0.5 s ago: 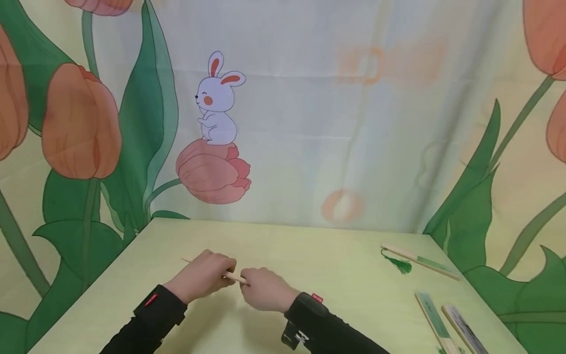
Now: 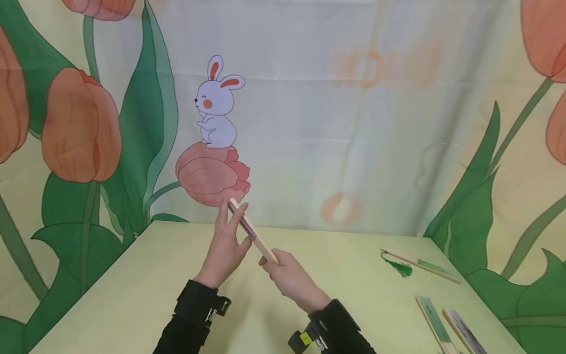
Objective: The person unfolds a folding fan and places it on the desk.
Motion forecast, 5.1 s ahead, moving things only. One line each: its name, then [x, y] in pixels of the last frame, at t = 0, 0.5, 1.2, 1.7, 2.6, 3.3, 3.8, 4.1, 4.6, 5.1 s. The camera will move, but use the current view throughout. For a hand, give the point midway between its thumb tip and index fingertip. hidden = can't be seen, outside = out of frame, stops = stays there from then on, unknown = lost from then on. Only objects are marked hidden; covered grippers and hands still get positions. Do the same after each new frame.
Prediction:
white folding fan with red blossoms: [254, 235] [289, 203] [306, 201] [308, 200] [312, 191] [311, 183] [308, 183] [309, 183] [307, 177] [302, 179]
left hand: [253, 222] [289, 203] [311, 217] [310, 221] [302, 219] [295, 210] [296, 212] [298, 213] [302, 206] [300, 205]
right hand: [262, 260] [292, 223] [307, 222] [306, 223] [318, 223] [325, 213] [329, 214] [333, 212] [330, 209] [325, 211]

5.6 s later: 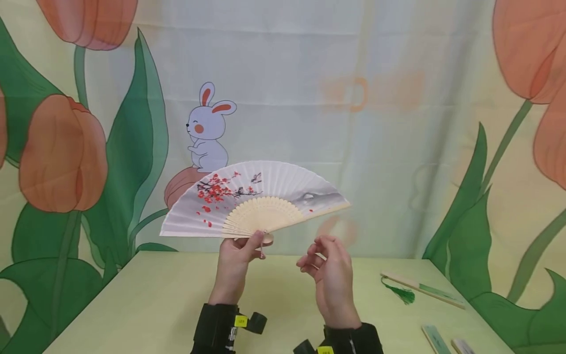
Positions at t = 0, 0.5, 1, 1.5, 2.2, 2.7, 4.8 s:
white folding fan with red blossoms: [258, 199] [196, 220] [152, 254] [158, 277] [160, 290] [164, 287] [160, 292]
left hand: [258, 224] [204, 239] [164, 266] [92, 308] [83, 324] [129, 288] outside
right hand: [316, 237] [260, 247] [192, 255] [192, 275] [202, 289] [288, 299] unknown

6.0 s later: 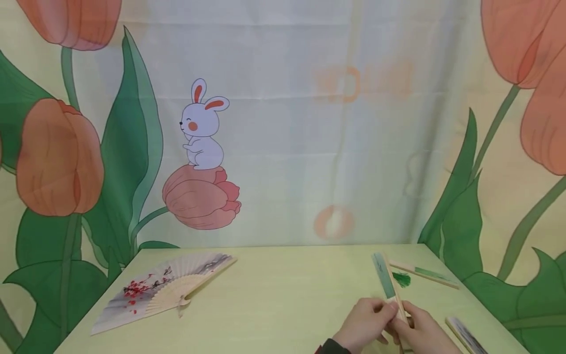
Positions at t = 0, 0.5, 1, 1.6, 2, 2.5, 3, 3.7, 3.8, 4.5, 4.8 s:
green folding fan with tassel: [391, 296] [337, 252] [294, 230] [291, 223] [291, 220] [293, 216] [297, 213] [298, 207] [299, 207] [298, 203] [297, 200]
left hand: [394, 306] [338, 256] [298, 237] [294, 231] [293, 233] [292, 231] [287, 229] [285, 228] [285, 228] [281, 224] [280, 224]
right hand: [382, 307] [331, 256] [289, 237] [288, 230] [294, 230] [302, 233] [306, 233] [312, 231] [313, 230] [320, 228] [321, 227]

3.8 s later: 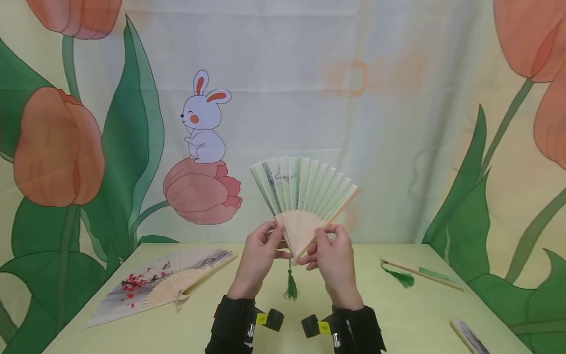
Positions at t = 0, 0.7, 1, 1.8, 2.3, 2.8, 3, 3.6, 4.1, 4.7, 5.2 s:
green folding fan with tassel: [301, 203] [299, 199] [299, 196] [302, 193] [308, 193] [314, 197] [318, 199] [318, 197] [304, 218] [283, 257] [272, 273]
left hand: [286, 224] [282, 220] [281, 219] [284, 219] [290, 224] [297, 227] [299, 229] [285, 226] [235, 241] [219, 286] [210, 303]
right hand: [315, 226] [322, 225] [323, 224] [331, 223] [340, 223] [348, 223] [352, 223] [351, 224] [333, 237] [309, 264] [300, 275]

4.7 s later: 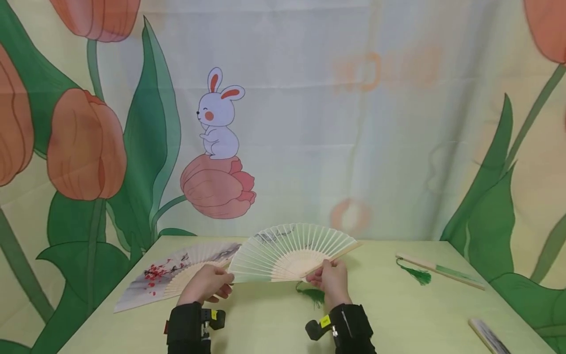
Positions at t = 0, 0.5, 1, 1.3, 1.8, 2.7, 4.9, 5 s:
green folding fan with tassel: [295, 252] [284, 267] [280, 270] stops
green folding fan with tassel: [439, 270] [439, 270] [439, 270] [439, 270] [439, 270] [439, 270] [430, 285] [428, 282]
left hand: [234, 278] [226, 294] [219, 297] [219, 295] [218, 290] [272, 272] [401, 285] [402, 283]
right hand: [321, 259] [313, 269] [310, 273] [313, 273] [314, 271] [381, 264] [432, 281] [430, 277]

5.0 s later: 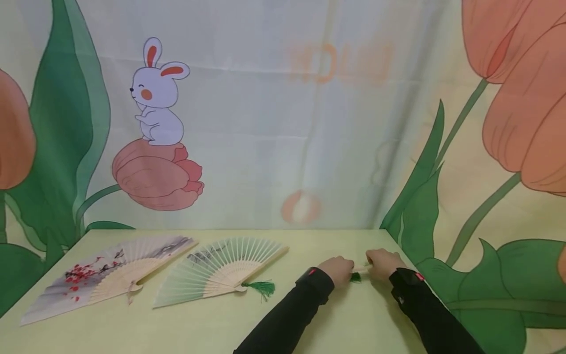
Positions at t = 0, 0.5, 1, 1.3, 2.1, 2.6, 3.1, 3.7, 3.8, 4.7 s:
green folding fan with tassel: [367, 268] [355, 256] [329, 247] [311, 234] [269, 214] [266, 220] [262, 215] [263, 214] [262, 214] [269, 210]
left hand: [345, 271] [340, 265] [323, 256] [303, 252] [266, 229] [268, 235] [261, 229] [258, 227] [258, 226] [263, 227]
right hand: [369, 264] [357, 251] [348, 224] [325, 213] [267, 215] [264, 220] [263, 215] [261, 213] [262, 214] [277, 213]

